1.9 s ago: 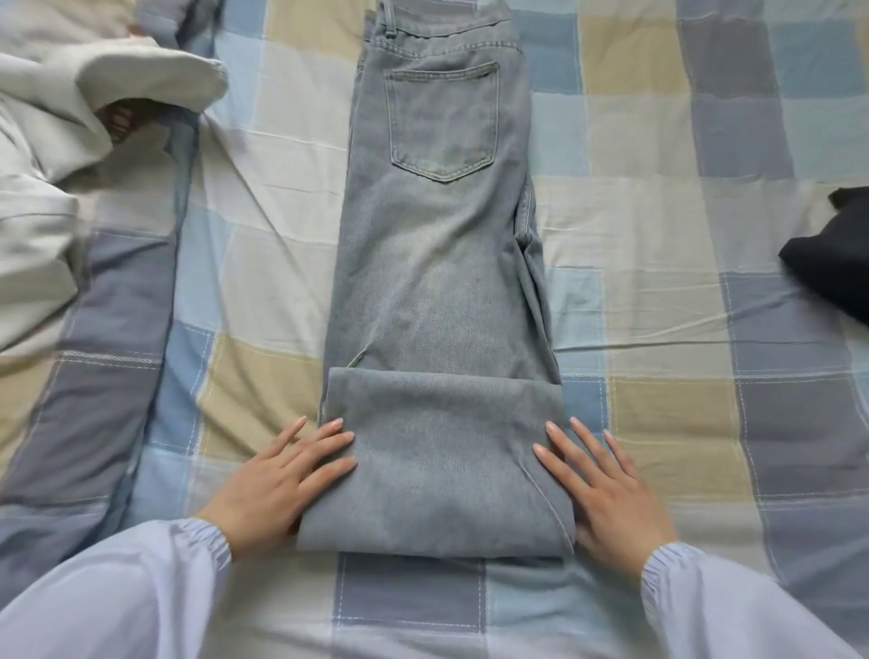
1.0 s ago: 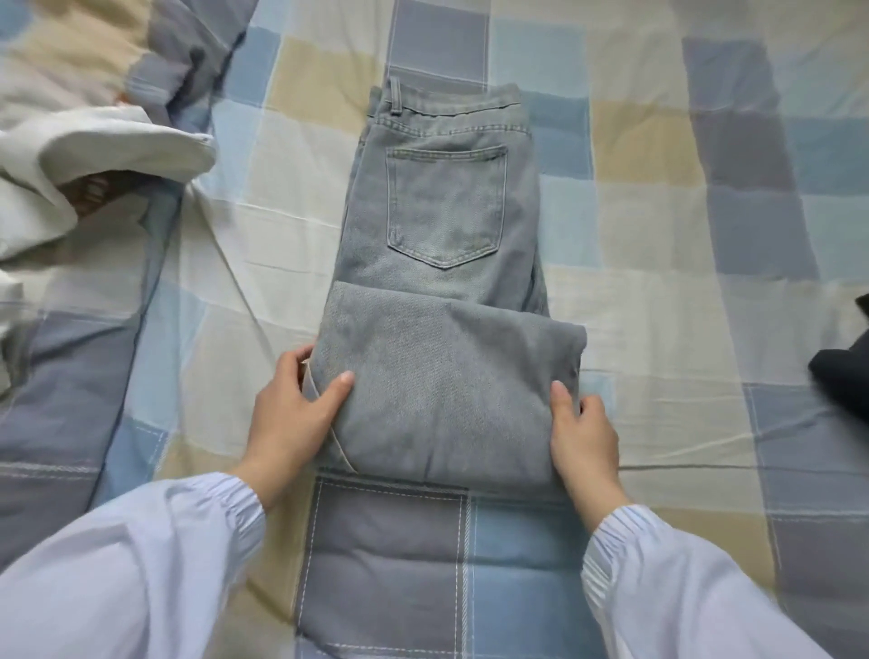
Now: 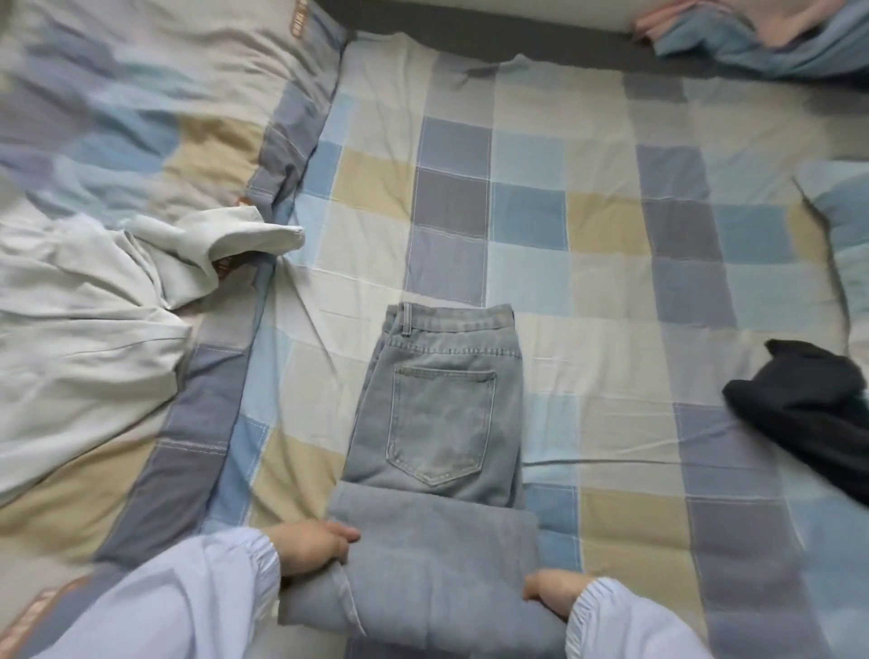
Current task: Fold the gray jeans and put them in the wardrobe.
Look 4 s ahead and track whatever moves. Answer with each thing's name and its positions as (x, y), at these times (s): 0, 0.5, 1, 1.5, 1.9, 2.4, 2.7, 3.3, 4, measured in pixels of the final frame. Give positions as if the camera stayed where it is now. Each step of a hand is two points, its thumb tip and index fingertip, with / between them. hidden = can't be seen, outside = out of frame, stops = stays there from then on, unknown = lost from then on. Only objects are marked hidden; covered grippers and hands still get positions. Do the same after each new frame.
gray jeans: (434, 496) (446, 412) (446, 439) (441, 450) (440, 421) (440, 441) (527, 498) hidden hidden
left hand: (351, 558)/(366, 540) (372, 385)/(356, 412) (362, 441)/(333, 422) (323, 378)/(339, 417) (388, 409)/(358, 410) (383, 430)/(389, 442) (462, 456)/(438, 467) unknown
right hand: (524, 585)/(517, 598) (496, 446)/(523, 431) (516, 467)/(519, 478) (554, 413)/(537, 438) (482, 428)/(520, 431) (485, 468)/(479, 475) (566, 564)/(555, 553) unknown

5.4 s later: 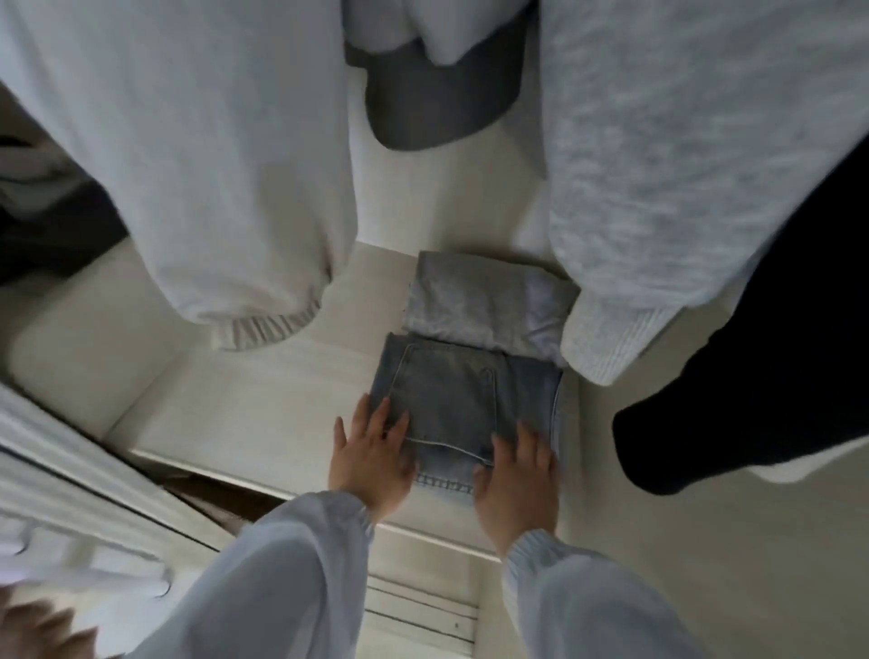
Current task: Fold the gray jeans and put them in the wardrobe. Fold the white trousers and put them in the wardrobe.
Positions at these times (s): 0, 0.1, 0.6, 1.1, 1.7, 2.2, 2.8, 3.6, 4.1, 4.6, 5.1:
left hand: (419, 451)/(408, 407) (401, 476)/(398, 425) unknown
right hand: (472, 491)/(486, 474) (416, 526)/(415, 499) unknown

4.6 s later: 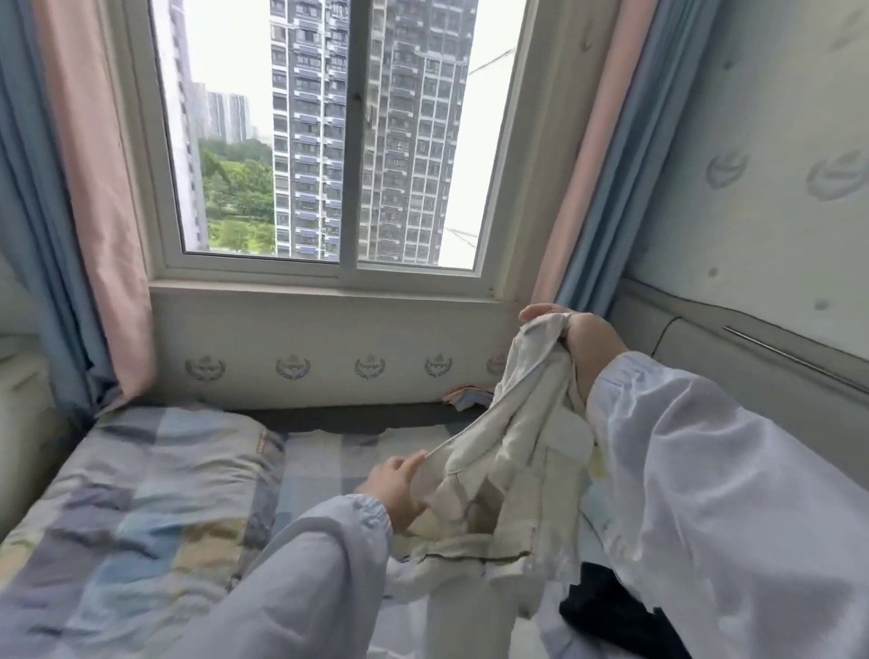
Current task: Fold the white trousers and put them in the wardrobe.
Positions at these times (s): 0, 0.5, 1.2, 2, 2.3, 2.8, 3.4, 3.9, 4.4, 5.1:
white trousers: (496, 523) (453, 492) (398, 471) (425, 508) (426, 483) (441, 492) (397, 484) (382, 505) (377, 529) (358, 507)
left hand: (426, 500)/(423, 450) (281, 398)/(297, 406) (106, 300)/(149, 275) (144, 321)/(189, 307) (303, 241)/(297, 229) (461, 274)/(457, 281) (346, 282)/(357, 291) (299, 286)/(293, 305) (333, 317)/(329, 328) (293, 316)/(287, 332)
right hand: (552, 331)/(524, 325) (658, 294)/(634, 286) (667, 307)/(626, 288) (692, 346)/(711, 343) (638, 283)/(598, 292) (420, 221)/(401, 208) (492, 375)/(500, 395) (509, 372)/(519, 392) (430, 447)/(433, 438) (472, 439)/(484, 414)

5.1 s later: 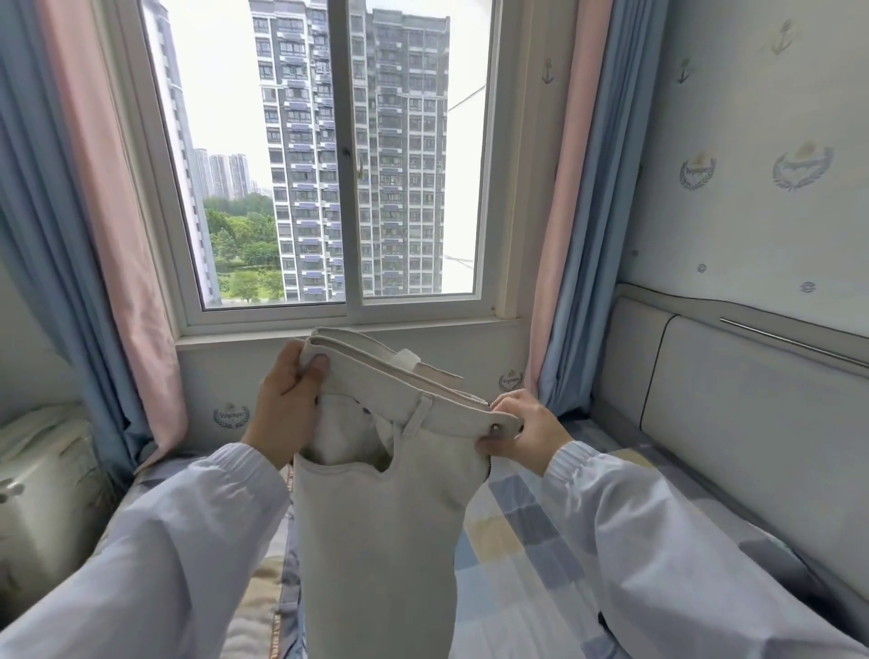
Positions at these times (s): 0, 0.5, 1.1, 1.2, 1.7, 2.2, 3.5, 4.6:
white trousers: (387, 516) (375, 523) (404, 286) (429, 248) (448, 309) (449, 408) hidden hidden
left hand: (318, 358)/(315, 371) (282, 350)/(278, 368) outside outside (326, 41)/(327, 88) (369, 340)/(384, 364) unknown
right hand: (478, 446)/(487, 424) (453, 431)/(446, 412) (499, 17)/(508, 32) outside (555, 36)/(552, 62) (570, 326)/(592, 342) unknown

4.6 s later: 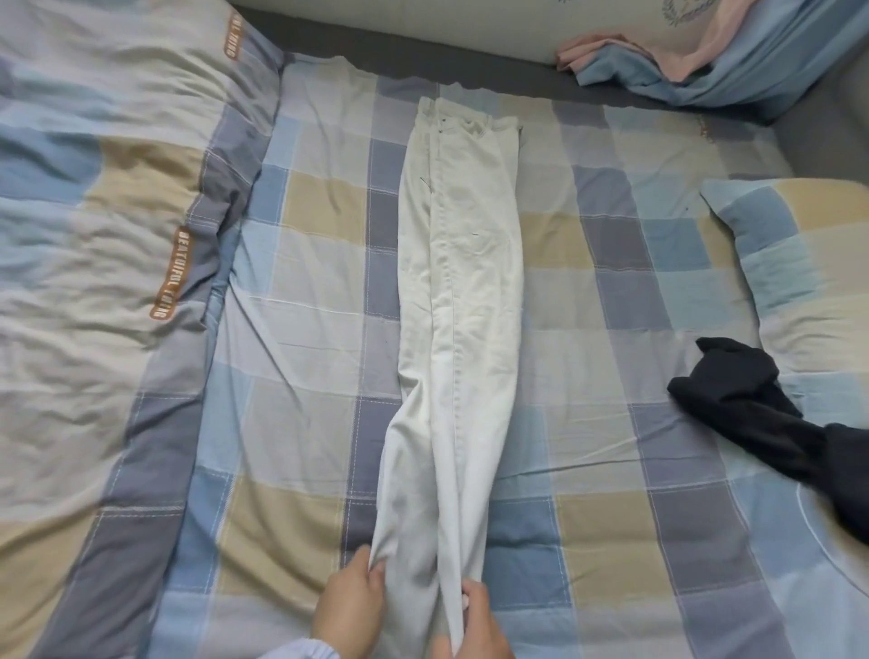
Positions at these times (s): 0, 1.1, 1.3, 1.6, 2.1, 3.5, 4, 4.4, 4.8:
white trousers: hidden (456, 355) (478, 315) (473, 283) (488, 101) (427, 385) (434, 342) (434, 325) (426, 315)

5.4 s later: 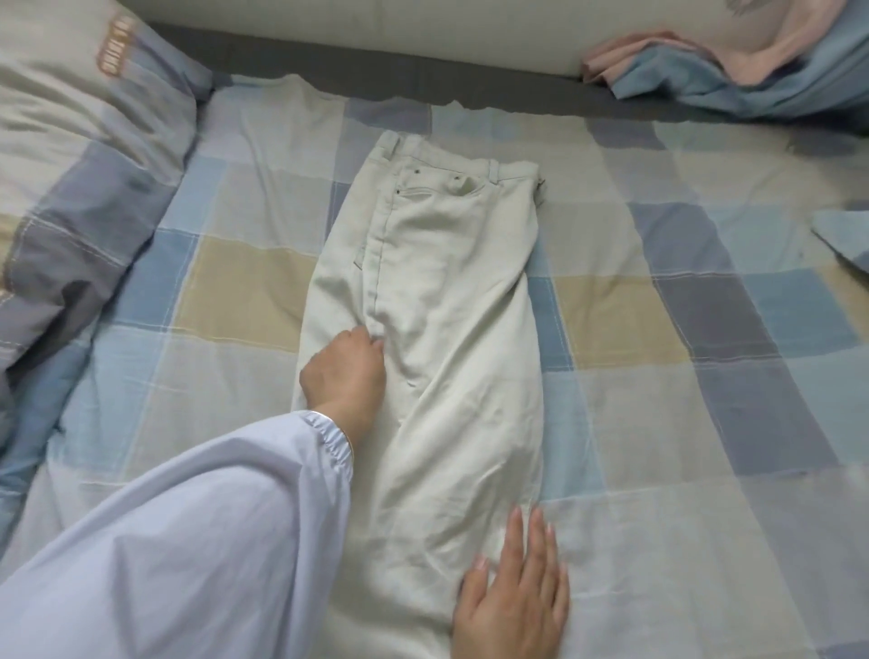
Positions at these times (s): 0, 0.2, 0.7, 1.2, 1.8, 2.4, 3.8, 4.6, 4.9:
white trousers: (434, 401) (414, 398) (409, 451) (409, 551) outside outside hidden hidden outside
left hand: (378, 330)/(359, 335) (294, 301)/(290, 311) (331, 453)/(310, 458) outside outside outside unknown
right hand: (480, 550)/(505, 512) (483, 552)/(505, 516) (481, 563)/(500, 525) outside outside outside unknown

